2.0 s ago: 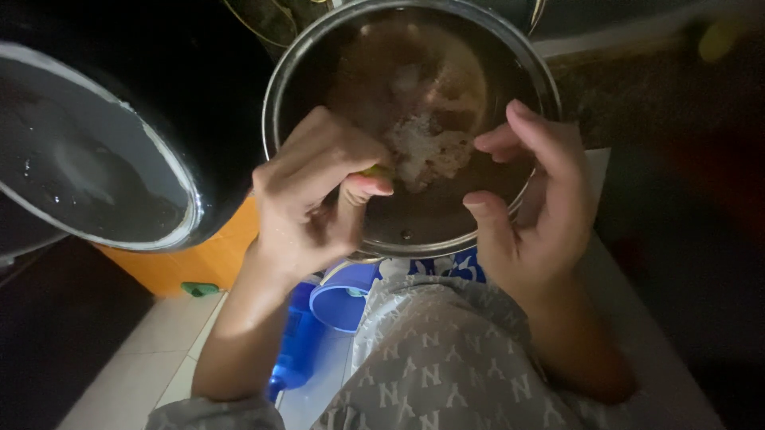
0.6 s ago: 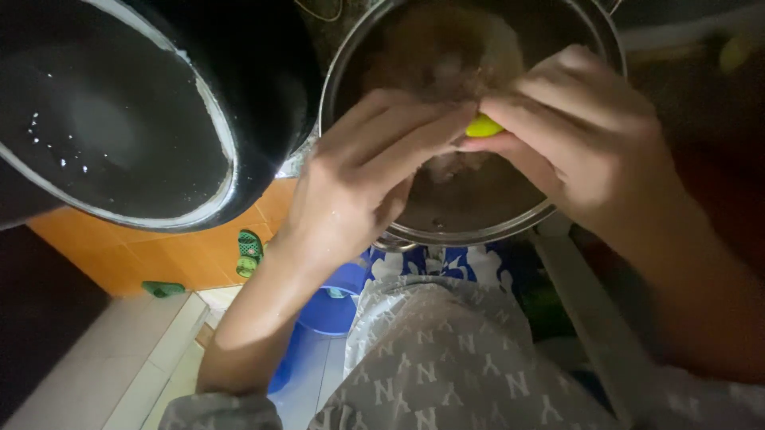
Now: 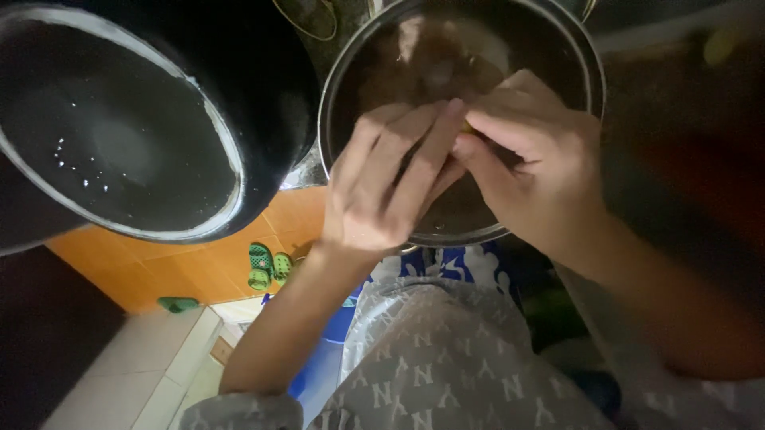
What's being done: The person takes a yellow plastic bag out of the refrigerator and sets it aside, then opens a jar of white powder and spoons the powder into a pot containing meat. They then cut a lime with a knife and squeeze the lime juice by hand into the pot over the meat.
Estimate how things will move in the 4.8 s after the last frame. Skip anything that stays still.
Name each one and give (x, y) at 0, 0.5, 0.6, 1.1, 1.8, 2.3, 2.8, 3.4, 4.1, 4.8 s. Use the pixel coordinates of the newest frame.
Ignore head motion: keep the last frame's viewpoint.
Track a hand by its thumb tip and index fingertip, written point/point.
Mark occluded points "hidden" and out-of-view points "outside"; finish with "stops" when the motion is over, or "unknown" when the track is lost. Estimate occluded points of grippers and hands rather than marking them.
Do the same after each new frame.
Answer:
small green lime piece: (466, 127) (463, 139) (468, 126) (459, 115) (456, 162) (471, 179) (480, 170) (482, 144) (482, 142) (476, 127)
left hand: (467, 156)/(452, 106) (431, 146)/(448, 118) (435, 133)/(451, 105) (415, 129)/(437, 119) (449, 178)/(447, 156) (443, 195)/(450, 177) (456, 191)/(462, 177) (468, 156)/(470, 149) (443, 151)/(458, 126) (360, 106)/(451, 116)
right hand: (450, 137)/(457, 115) (455, 163)/(467, 122) (453, 150)/(458, 114) (460, 143)/(480, 130) (464, 177)/(461, 147) (487, 173)/(459, 146) (489, 169)/(489, 151) (492, 145)/(492, 126) (473, 150)/(463, 140) (477, 121)/(465, 124)

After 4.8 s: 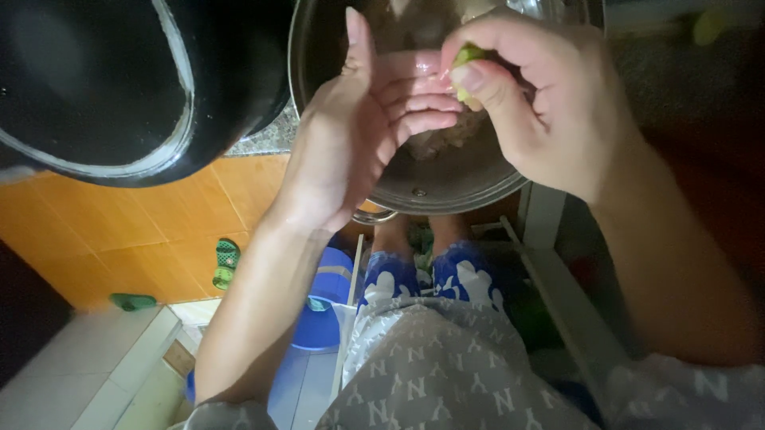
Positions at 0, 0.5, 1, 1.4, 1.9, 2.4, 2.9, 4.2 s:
small green lime piece: (469, 72) (468, 57) (473, 70) (473, 71) (445, 67) (416, 64) (430, 89) (416, 126)
left hand: (339, 22)/(441, 66) (368, 50)/(447, 66) (443, 114)/(444, 86) (432, 104)/(444, 90) (401, 52)/(453, 53) (342, 27)/(443, 25) (351, 20)/(475, 25) (368, 28)/(456, 34)
right hand: (470, 63)/(457, 69) (472, 44)/(462, 49) (478, 60)/(459, 64) (480, 62)/(461, 60) (466, 70)/(452, 47) (438, 113)/(457, 91) (435, 110)/(462, 58) (441, 118)/(408, 102)

